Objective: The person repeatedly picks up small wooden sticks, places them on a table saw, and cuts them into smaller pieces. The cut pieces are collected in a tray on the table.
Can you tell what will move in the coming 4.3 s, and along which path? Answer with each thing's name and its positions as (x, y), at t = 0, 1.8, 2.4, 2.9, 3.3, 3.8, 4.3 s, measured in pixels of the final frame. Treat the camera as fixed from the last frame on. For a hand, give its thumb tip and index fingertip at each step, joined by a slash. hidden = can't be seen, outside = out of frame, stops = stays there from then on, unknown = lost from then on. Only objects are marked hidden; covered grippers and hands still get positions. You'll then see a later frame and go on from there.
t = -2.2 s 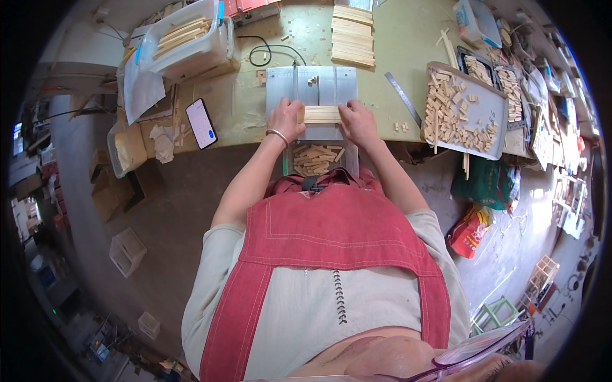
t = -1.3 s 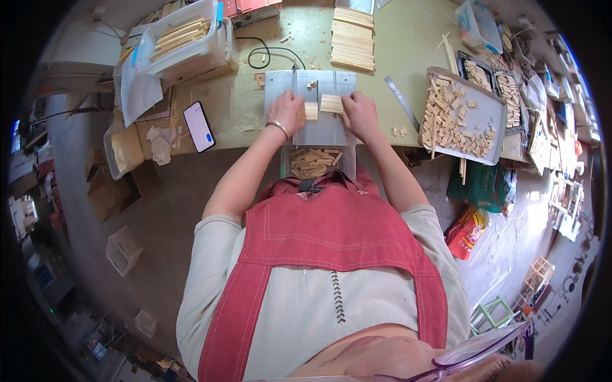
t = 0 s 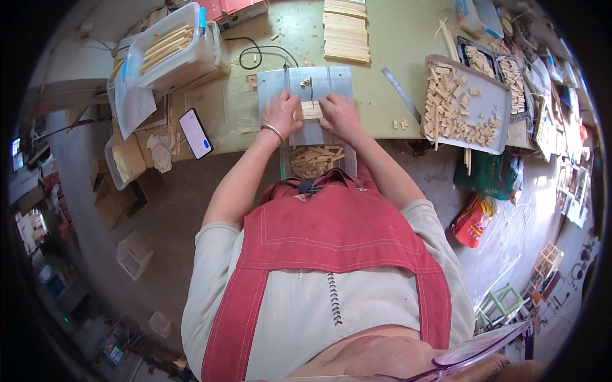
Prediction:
bundle of wooden sticks: (311, 110) (431, 85) hidden hidden hidden hidden hidden
bundle of wooden sticks: (347, 54) (347, 54) (347, 54) (345, 54) (345, 55) (351, 56) (333, 130)
left hand: (297, 121)/(296, 105) (274, 178)/(270, 162) (268, 186)/(262, 172) (267, 185)/(262, 171) (268, 185)/(262, 171) (268, 183)/(262, 170) (288, 152)/(286, 138)
right hand: (323, 120)/(321, 101) (429, 85)/(434, 77) (363, 70)/(366, 57) (362, 68)/(363, 55) (362, 68)/(364, 54) (370, 73)/(375, 61) (357, 143)/(362, 129)

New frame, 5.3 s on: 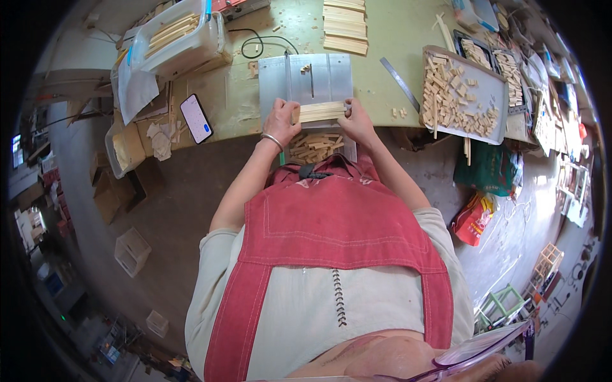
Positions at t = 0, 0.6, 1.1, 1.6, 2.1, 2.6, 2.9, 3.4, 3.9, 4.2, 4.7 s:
bundle of wooden sticks: (321, 112) (323, 113) (321, 114) (320, 113) (318, 110) (318, 95) (317, 86) (327, 100) (328, 104) (316, 116) (312, 115)
left hand: (297, 123)/(297, 107) (297, 122)/(297, 106) (298, 122)/(297, 107) (298, 122)/(297, 107) (297, 120)/(296, 104) (297, 106)/(295, 91) (297, 97)/(295, 81) (299, 127)/(299, 110) (302, 123)/(302, 110) (304, 129)/(302, 113) (300, 124)/(299, 111)
right hand: (341, 120)/(345, 104) (346, 121)/(344, 110) (346, 117)/(346, 108) (340, 119)/(341, 106) (336, 117)/(339, 103) (335, 103)/(338, 89) (335, 93)/(337, 79) (340, 108)/(343, 95) (341, 110)/(344, 97) (326, 123)/(330, 110) (323, 124)/(323, 109)

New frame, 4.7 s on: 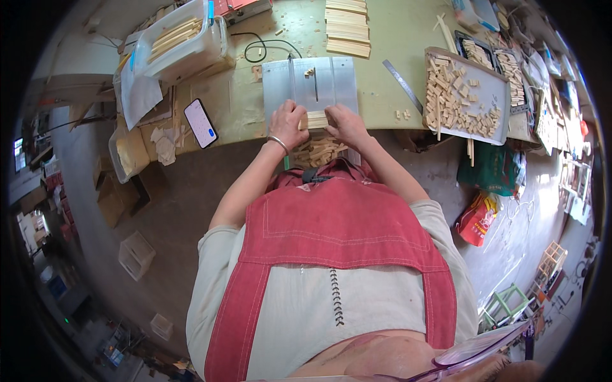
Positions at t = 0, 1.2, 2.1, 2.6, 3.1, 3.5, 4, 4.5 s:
bundle of wooden sticks: (317, 119) (359, 85) (478, 89) hidden hidden hidden hidden hidden
bundle of wooden sticks: (348, 49) (348, 49) (348, 49) (348, 49) (343, 55) (371, 68) (326, 123) (326, 117)
left hand: (304, 128)/(303, 115) (298, 141)/(300, 122) (283, 158)/(280, 146) (274, 164)/(269, 152) (272, 168)/(267, 156) (271, 161)/(266, 149) (298, 141)/(298, 123) (301, 127)/(302, 110)
right hand: (327, 127)/(327, 113) (356, 92)/(368, 80) (478, 84)/(478, 83) (361, 68)/(362, 56) (356, 69)/(359, 56) (378, 90)/(386, 78) (348, 135)/(350, 121) (340, 122)/(346, 97)

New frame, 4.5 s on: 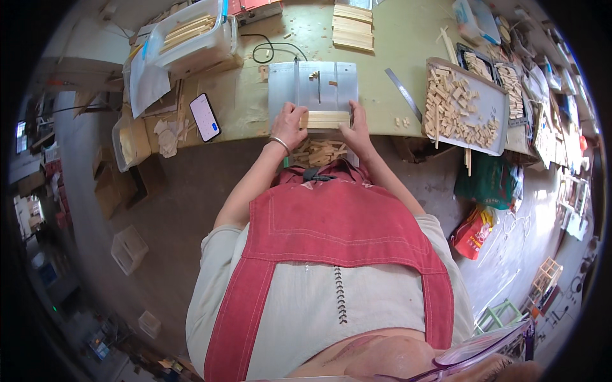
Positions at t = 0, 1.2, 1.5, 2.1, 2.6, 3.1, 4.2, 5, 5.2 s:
bundle of wooden sticks: (327, 119) (324, 116) (325, 108) (324, 90) (318, 120) (317, 118) (367, 90) (456, 80) hidden
left hand: (302, 128)/(304, 112) (302, 124)/(303, 108) (303, 117)/(303, 101) (303, 99)/(304, 84) (306, 135)/(305, 117) (304, 128)/(304, 111) (304, 154)/(303, 134) (280, 163)/(277, 150) (277, 163)/(274, 151)
right hand: (340, 125)/(347, 101) (343, 124)/(345, 111) (343, 118)/(343, 102) (344, 100)/(345, 87) (331, 129)/(331, 114) (327, 128)/(328, 112) (364, 101)/(374, 88) (442, 85)/(450, 80) (391, 66)/(392, 57)

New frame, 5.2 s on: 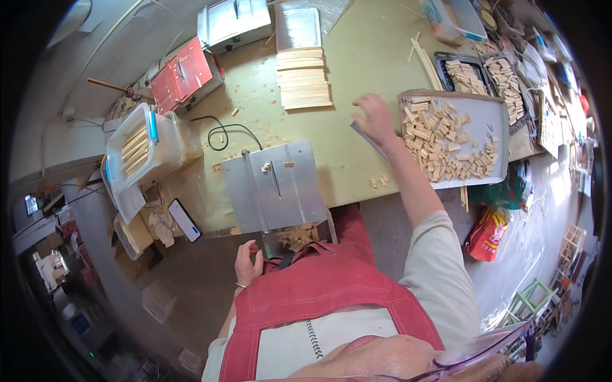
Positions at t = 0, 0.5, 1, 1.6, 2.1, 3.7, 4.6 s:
bundle of wooden sticks: (306, 99) (306, 99) (308, 101) (290, 213) (295, 207) (287, 197) (293, 185)
left hand: (259, 252)/(254, 242) (258, 257)/(252, 246) (257, 256)/(251, 245) (257, 239)/(250, 227) (278, 215)/(273, 198) (273, 204)/(268, 189) (272, 207)/(269, 193)
right hand: (358, 115)/(357, 103) (332, 107)/(328, 94) (333, 111)/(332, 94) (324, 212)/(320, 200) (322, 205)/(322, 188) (314, 196)/(310, 180) (314, 182)/(312, 171)

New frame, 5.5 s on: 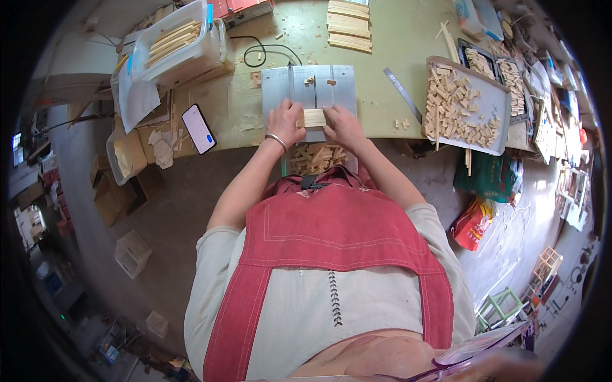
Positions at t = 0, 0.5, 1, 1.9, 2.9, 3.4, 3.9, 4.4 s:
bundle of wooden sticks: (314, 117) (311, 100) (377, 94) (478, 110) hidden hidden hidden hidden
bundle of wooden sticks: (350, 43) (350, 43) (350, 43) (350, 43) (342, 45) (363, 62) (320, 130) (320, 128)
left hand: (300, 128)/(299, 112) (298, 111)/(297, 95) (300, 160)/(303, 142) (260, 181)/(259, 167) (262, 188)/(257, 175) (263, 182)/(259, 170) (299, 144)/(294, 122) (301, 137)/(300, 120)
right hand: (326, 127)/(324, 109) (324, 109)/(325, 97) (372, 103)/(384, 89) (474, 108)/(484, 115) (358, 58)/(358, 47) (371, 80)/(378, 69) (343, 139)/(342, 123) (330, 132)/(338, 108)

